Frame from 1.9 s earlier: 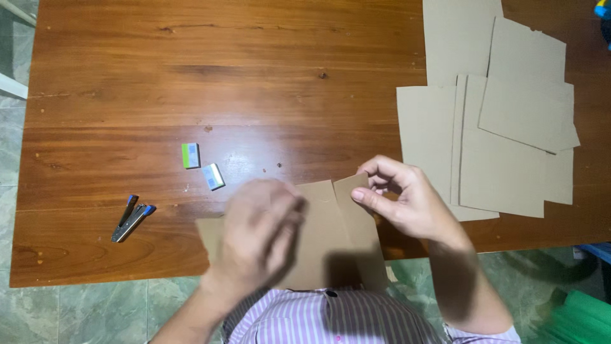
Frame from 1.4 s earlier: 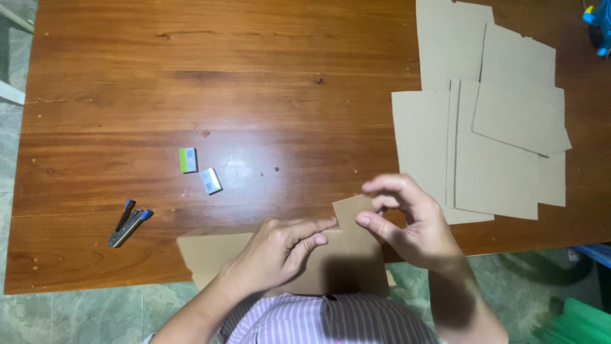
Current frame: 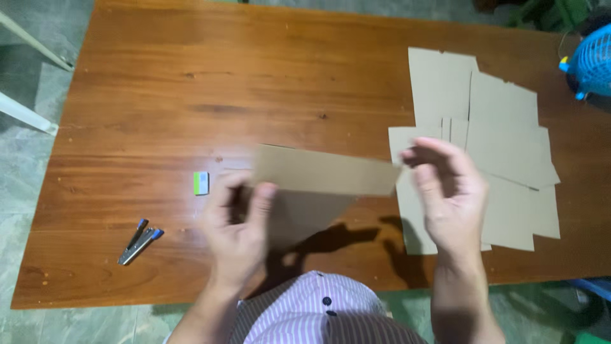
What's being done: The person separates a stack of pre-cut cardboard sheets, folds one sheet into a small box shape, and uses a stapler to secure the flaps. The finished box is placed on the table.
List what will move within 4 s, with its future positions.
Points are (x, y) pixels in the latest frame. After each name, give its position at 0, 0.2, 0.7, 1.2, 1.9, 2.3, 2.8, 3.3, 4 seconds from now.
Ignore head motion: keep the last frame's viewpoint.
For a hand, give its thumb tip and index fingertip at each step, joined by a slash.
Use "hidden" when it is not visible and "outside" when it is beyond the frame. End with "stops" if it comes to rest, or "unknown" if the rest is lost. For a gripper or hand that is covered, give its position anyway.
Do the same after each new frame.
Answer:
brown cardboard box blank: (315, 191) (318, 191) (337, 231) (318, 246) (313, 250) (314, 245) (323, 188) (270, 195) outside
left hand: (273, 187)/(263, 179) (252, 191)/(250, 183) (298, 228)/(284, 191) (301, 232)/(307, 215) (304, 226)/(305, 215) (279, 213)/(278, 215) (312, 208)/(272, 169) (252, 216)/(225, 197) outside
right hand: (410, 167)/(408, 145) (400, 174)/(398, 155) (342, 212)/(348, 203) (316, 229)/(324, 199) (309, 235)/(311, 226) (319, 254)/(314, 207) (321, 212)/(334, 176) (267, 245)/(257, 218) (178, 229)/(166, 205)

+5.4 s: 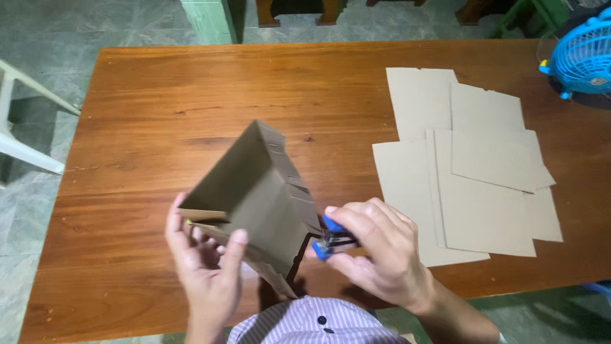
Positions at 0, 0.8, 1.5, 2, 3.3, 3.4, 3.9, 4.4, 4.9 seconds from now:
brown cardboard box blank: (256, 205) (269, 199) (246, 235) (242, 235) (280, 211) (288, 216) (278, 262) (290, 200) (299, 200)
blue and metal stapler: (336, 239) (286, 252) (323, 243) (279, 277) (256, 300) (254, 313) (298, 218) (297, 231) (284, 269)
left hand: (242, 234)/(184, 196) (286, 245)/(228, 202) (252, 265)/(273, 231) (251, 272)/(274, 240) (235, 203)/(212, 161) (248, 208)/(227, 168) (236, 247)/(235, 231) (259, 248)/(245, 215) (271, 263)/(262, 251)
right hand: (312, 250)/(334, 210) (276, 229)/(275, 217) (299, 259)/(298, 228) (282, 316)/(272, 247) (263, 303)/(269, 281) (262, 315)/(261, 293) (290, 232)/(291, 204) (310, 252)/(306, 212) (302, 249)/(277, 246)

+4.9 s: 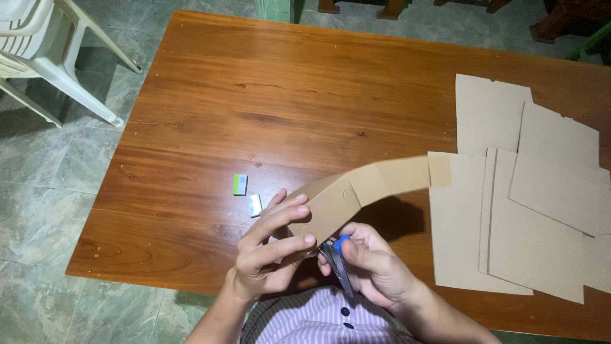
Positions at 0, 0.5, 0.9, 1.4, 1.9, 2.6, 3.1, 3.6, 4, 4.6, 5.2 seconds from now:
brown cardboard box blank: (353, 196) (364, 197) (374, 204) (374, 200) (385, 187) (315, 189) (345, 223) (341, 252) (337, 279) (339, 276) (328, 262)
blue and metal stapler: (339, 263) (335, 261) (427, 207) (385, 229) (363, 247) (376, 231) (383, 227) (395, 222) stops
left hand: (315, 253)/(312, 241) (317, 259)/(302, 219) (287, 275)/(285, 218) (346, 277)/(323, 194) (356, 279)/(333, 203) (304, 240)/(295, 192) (320, 271)/(317, 234) (311, 267)/(313, 251) (315, 284)/(314, 249) (320, 284)/(323, 276) (283, 245)/(287, 243)
right hand: (351, 246)/(322, 238) (330, 250)/(317, 228) (389, 205)/(403, 190) (352, 231)/(347, 221) (339, 266)/(346, 232) (370, 236)/(377, 213) (390, 237)/(400, 199) (346, 294)/(335, 239) (347, 296)/(335, 258) (346, 289)/(335, 274) (385, 232)/(366, 248)

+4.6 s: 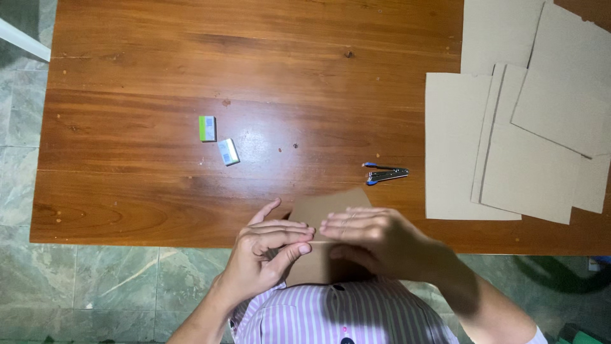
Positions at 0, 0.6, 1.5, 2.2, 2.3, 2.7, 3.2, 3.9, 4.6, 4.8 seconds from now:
brown cardboard box blank: (327, 239) (314, 223) (357, 175) (358, 166) (353, 169) (338, 158) (331, 158) (330, 137) (344, 123) (354, 121)
blue and metal stapler: (385, 174) (385, 174) (385, 174) (385, 174) (385, 174) (378, 181) (350, 202) (327, 210) (325, 208) (340, 200)
left hand: (306, 249)/(309, 239) (263, 208)/(267, 205) (285, 219)/(296, 151) (326, 253)/(296, 168) (321, 246)/(286, 165) (306, 232)/(258, 155) (301, 233)/(258, 153) (308, 227)/(296, 182) (321, 226)/(305, 192) (325, 241)/(254, 178)
right hand: (334, 253)/(322, 237) (378, 188)/(357, 204) (329, 224)/(313, 215) (327, 213)/(320, 196) (340, 217)/(328, 203) (387, 191)/(383, 178) (358, 214)/(342, 196) (310, 227)/(312, 189) (306, 213)/(310, 204) (321, 208)/(325, 192)

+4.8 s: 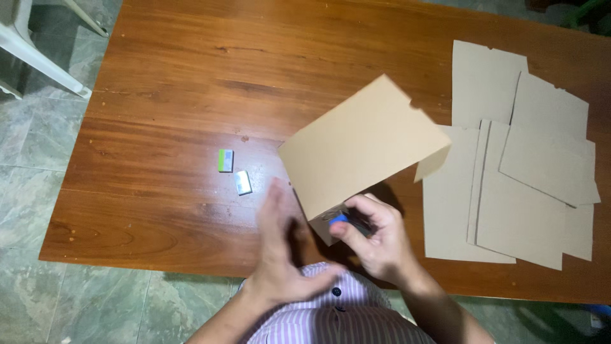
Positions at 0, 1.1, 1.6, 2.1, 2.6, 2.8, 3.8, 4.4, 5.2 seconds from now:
brown cardboard box blank: (361, 153) (308, 230) (320, 237) (322, 250) (318, 252) (321, 253) (339, 217) (348, 188) (329, 215)
blue and metal stapler: (347, 222) (350, 220) (366, 219) (397, 261) (340, 274) (334, 273) (366, 188) (390, 195) hidden
left hand: (333, 258)/(276, 195) (291, 261)/(300, 176) (306, 284)/(324, 212) (300, 297)/(325, 233) (297, 293)/(332, 237) (300, 292)/(337, 241) (306, 245)/(306, 180) (291, 220)/(303, 199) (299, 244)/(292, 222)
right hand: (331, 227)/(334, 214) (322, 237)/(325, 217) (345, 234)/(341, 223) (386, 286)/(372, 272) (344, 291)/(325, 266) (339, 282)/(324, 258) (351, 206)/(333, 179) (385, 180)/(378, 167) (448, 178)/(443, 171)

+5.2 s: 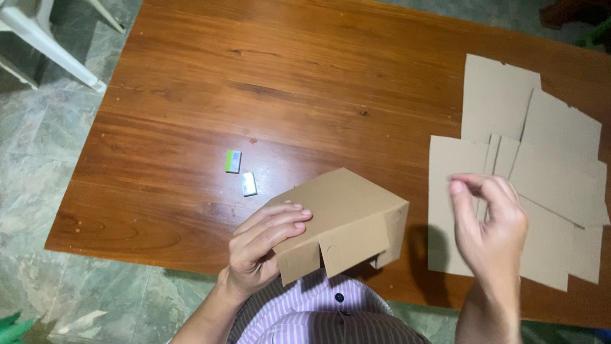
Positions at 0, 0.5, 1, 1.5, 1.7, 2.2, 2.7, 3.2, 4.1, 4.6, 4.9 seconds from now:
brown cardboard box blank: (339, 220) (362, 226) (337, 246) (343, 243) (334, 249) (341, 239) (329, 223) (333, 170) (326, 170) stops
left hand: (307, 247)/(302, 225) (287, 263)/(316, 246) (319, 267)/(318, 252) (316, 258)/(317, 248) (316, 265)/(316, 250) (324, 264)/(323, 253) (285, 200)/(291, 208) (292, 207)/(286, 192) (301, 199)/(298, 181) (327, 203)/(324, 176) (329, 198)/(325, 172)
right hand: (458, 190)/(453, 183) (321, 271)/(329, 245) (326, 268)/(326, 250) (325, 266)/(328, 252) (329, 270)/(334, 254) (329, 267)/(334, 253) (353, 221)/(360, 196) (347, 214)/(339, 201) (339, 198)/(356, 189) (337, 198)/(352, 184) (339, 194)/(351, 181)

